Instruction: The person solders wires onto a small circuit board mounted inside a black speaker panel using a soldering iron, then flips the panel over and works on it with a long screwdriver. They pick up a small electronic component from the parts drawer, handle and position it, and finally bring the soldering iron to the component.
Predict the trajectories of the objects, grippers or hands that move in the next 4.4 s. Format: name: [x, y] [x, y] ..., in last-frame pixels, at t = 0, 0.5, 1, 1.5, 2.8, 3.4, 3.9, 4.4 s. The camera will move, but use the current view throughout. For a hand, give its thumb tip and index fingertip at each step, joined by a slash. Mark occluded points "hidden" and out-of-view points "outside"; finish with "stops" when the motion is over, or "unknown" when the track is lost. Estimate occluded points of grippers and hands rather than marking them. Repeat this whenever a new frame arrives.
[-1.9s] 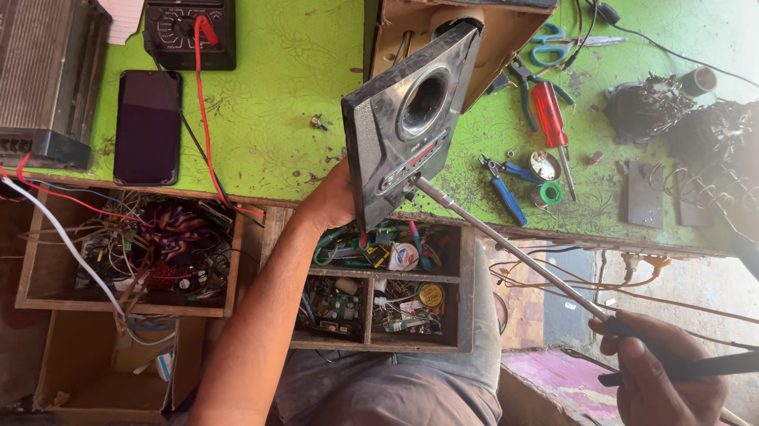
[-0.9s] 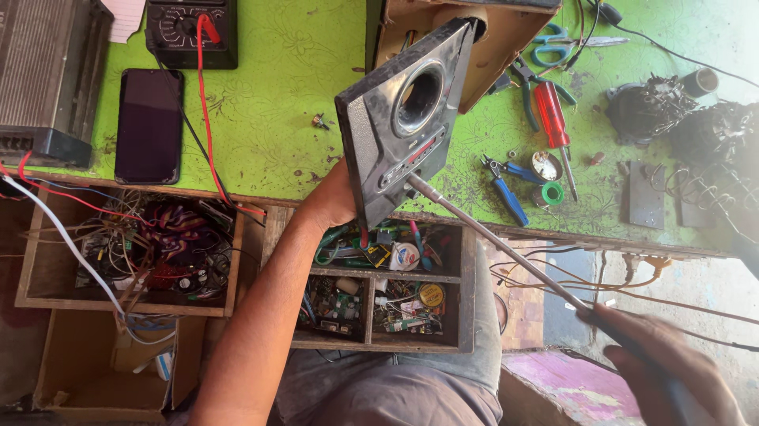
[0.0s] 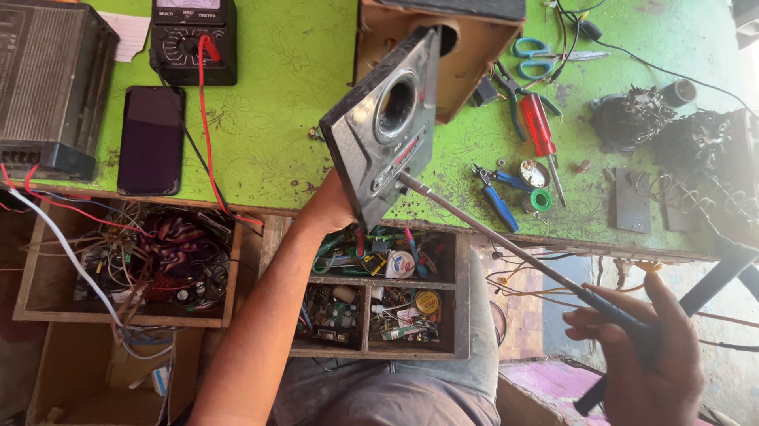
black speaker front panel: [384, 128] [370, 120] [369, 121] [369, 123] [348, 132] [356, 139] stops
long T-handle socket wrench: [557, 277] [537, 230] [533, 256] [526, 260] [529, 196] [519, 198] [523, 215] [518, 218]
left hand: [404, 193]/[406, 145] [398, 169]/[404, 127] [397, 178]/[401, 136] [394, 172]/[399, 130] [383, 185]/[387, 147] [389, 197]/[387, 153] [393, 196]/[397, 156] [395, 197]/[396, 153]
right hand: [614, 329]/[657, 280] [621, 253]/[603, 241] [594, 333]/[559, 291] [578, 313]/[564, 285] [528, 204]/[536, 199] [499, 208]/[502, 201] [469, 211]/[496, 215] [473, 218]/[493, 214]

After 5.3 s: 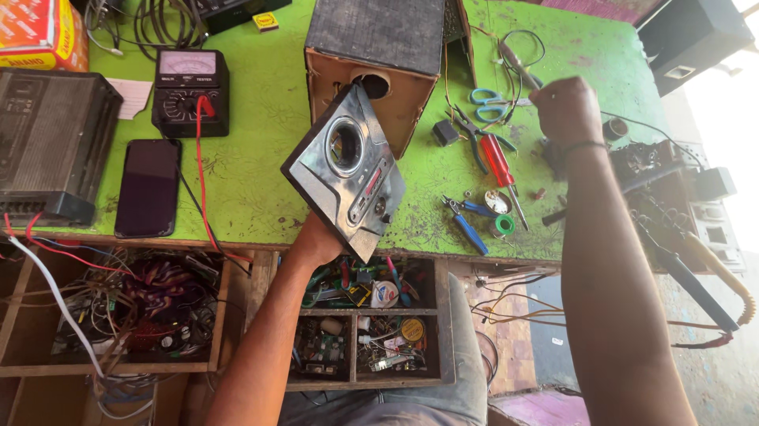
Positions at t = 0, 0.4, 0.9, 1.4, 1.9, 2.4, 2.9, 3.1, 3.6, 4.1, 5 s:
long T-handle socket wrench: [563, 116] [512, 111] [507, 119] [490, 125] stops
left hand: [383, 210]/[376, 168] [388, 217]/[381, 184] [384, 217]/[377, 187] [378, 207]/[376, 177] [382, 211]/[379, 183] [380, 215]/[376, 189] [378, 211]/[374, 186] [380, 215]/[376, 187] [380, 217]/[374, 192] [383, 213]/[379, 184] [382, 211]/[383, 178]
right hand: [520, 86]/[529, 89] [493, 91]/[510, 82] [502, 87]/[509, 82] [418, 182]/[422, 181] [387, 213]/[388, 205] [386, 212]/[387, 202] [385, 210]/[389, 204] [385, 214]/[386, 205] [385, 214]/[387, 208] [383, 216]/[390, 210] [386, 219]/[395, 186]

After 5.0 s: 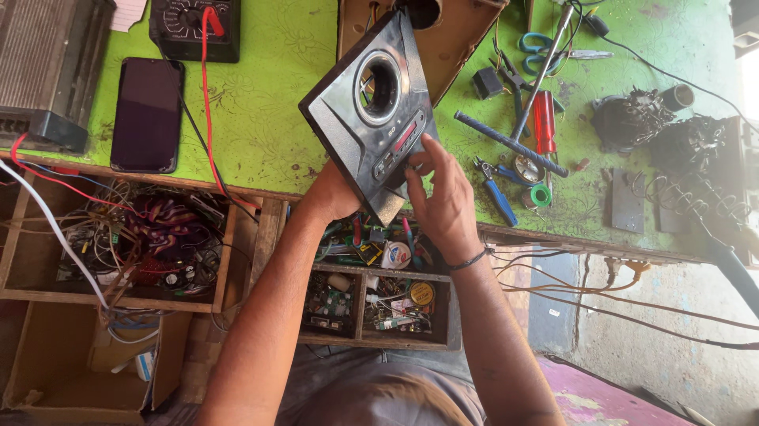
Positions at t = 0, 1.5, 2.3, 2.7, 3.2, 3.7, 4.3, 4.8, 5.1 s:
black speaker front panel: [371, 115] [378, 120] [375, 117] [365, 120] [358, 121] [356, 126] [370, 131] [385, 116] [446, 146]
left hand: [409, 164]/[413, 126] [408, 169]/[412, 135] [410, 170]/[411, 130] [400, 168]/[404, 124] [390, 184]/[396, 133] [381, 168]/[389, 122] [358, 128]/[382, 99] [353, 177]/[347, 140] [374, 196]/[376, 174]
right hand: [410, 174]/[426, 137] [413, 183]/[416, 176] [446, 165]/[452, 142] [395, 211]/[444, 142] [385, 216]/[442, 149] [382, 212]/[433, 148] [390, 214]/[434, 184] [394, 199]/[450, 158] [398, 185]/[448, 132]

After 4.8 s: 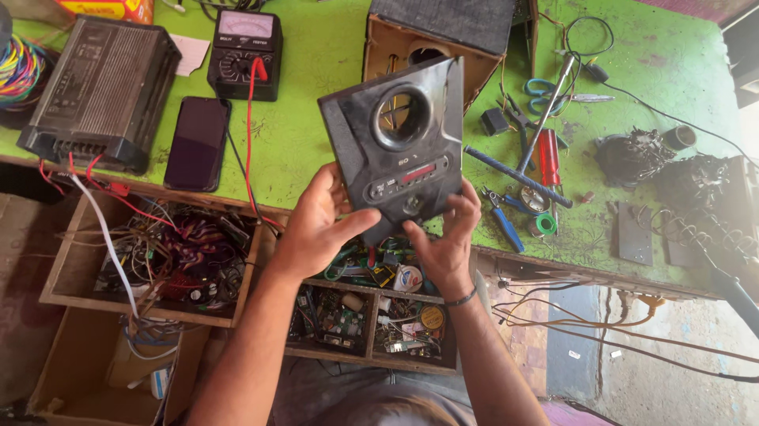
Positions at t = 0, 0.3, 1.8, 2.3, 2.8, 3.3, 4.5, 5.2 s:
black speaker front panel: [396, 146] [450, 172] [415, 191] [416, 193] [415, 193] [414, 190] [396, 186] [396, 186]
round silver potentiometer with wires: hidden hidden [362, 171] [377, 173] [379, 166] [372, 159] [361, 147] [361, 147]
left hand: [366, 196]/[363, 164] [385, 215]/[386, 195] [384, 170]/[378, 150] [392, 149]/[394, 149] [392, 150]/[390, 145] [384, 152]/[383, 141] [294, 223]/[294, 207] [307, 266]/[313, 254]
right hand: [403, 219]/[455, 184] [408, 208]/[453, 161] [469, 207]/[475, 179] [470, 209]/[475, 180] [471, 208]/[477, 180] [467, 207]/[477, 178] [479, 254]/[485, 240] [397, 317]/[404, 309]

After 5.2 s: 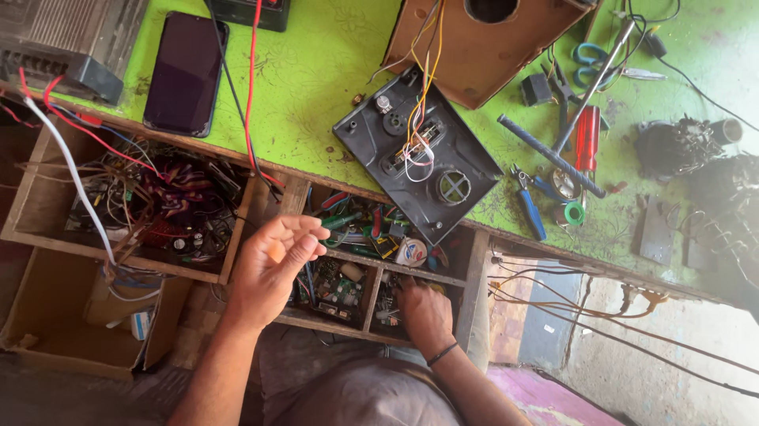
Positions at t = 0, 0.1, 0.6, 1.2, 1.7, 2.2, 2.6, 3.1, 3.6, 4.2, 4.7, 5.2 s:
left hand: [313, 240]/[319, 227] [320, 246]/[327, 234] [406, 299]/[412, 279] [416, 308]/[417, 293] [415, 312]/[418, 296] [413, 309]/[415, 289] [413, 306]/[415, 287] [409, 302]/[414, 286] [409, 302]/[412, 284] [408, 300]/[410, 285] [404, 292]/[409, 287] [402, 300]/[405, 291]
right hand: [396, 292]/[403, 284] [395, 298]/[402, 288] [418, 305]/[431, 295] [425, 313]/[430, 297] [422, 317]/[430, 290] [418, 313]/[426, 290] [418, 310]/[425, 288] [422, 305]/[427, 285] [419, 304]/[424, 284] [418, 305]/[423, 285] [414, 305]/[415, 284] [414, 300]/[413, 277]

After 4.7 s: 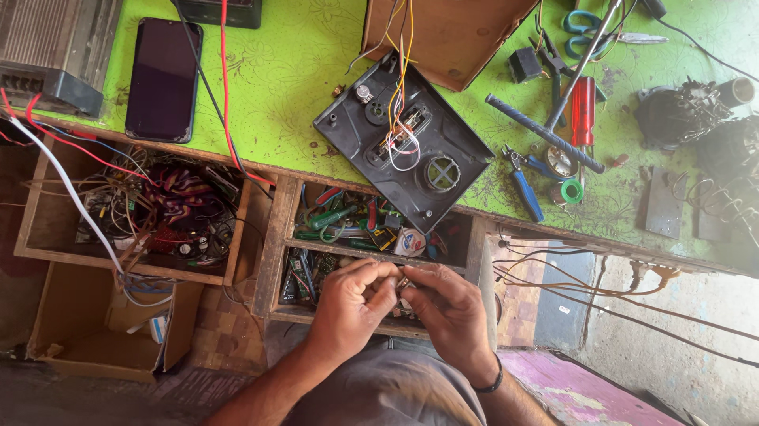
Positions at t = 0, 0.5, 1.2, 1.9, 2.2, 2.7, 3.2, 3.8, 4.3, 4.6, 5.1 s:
left hand: [395, 281]/[401, 275] [394, 289]/[397, 280] [396, 289]/[399, 285] [396, 294]/[397, 290] [392, 293]/[394, 289] [386, 290]/[390, 288] [381, 290]/[389, 291] [382, 291]/[385, 289] [383, 289]/[388, 288] stops
right hand: [407, 293]/[407, 272] [406, 288]/[403, 265] [405, 292]/[404, 265] [404, 296]/[403, 269] [401, 295]/[400, 269] [396, 293]/[394, 267] [397, 296]/[394, 271] stops

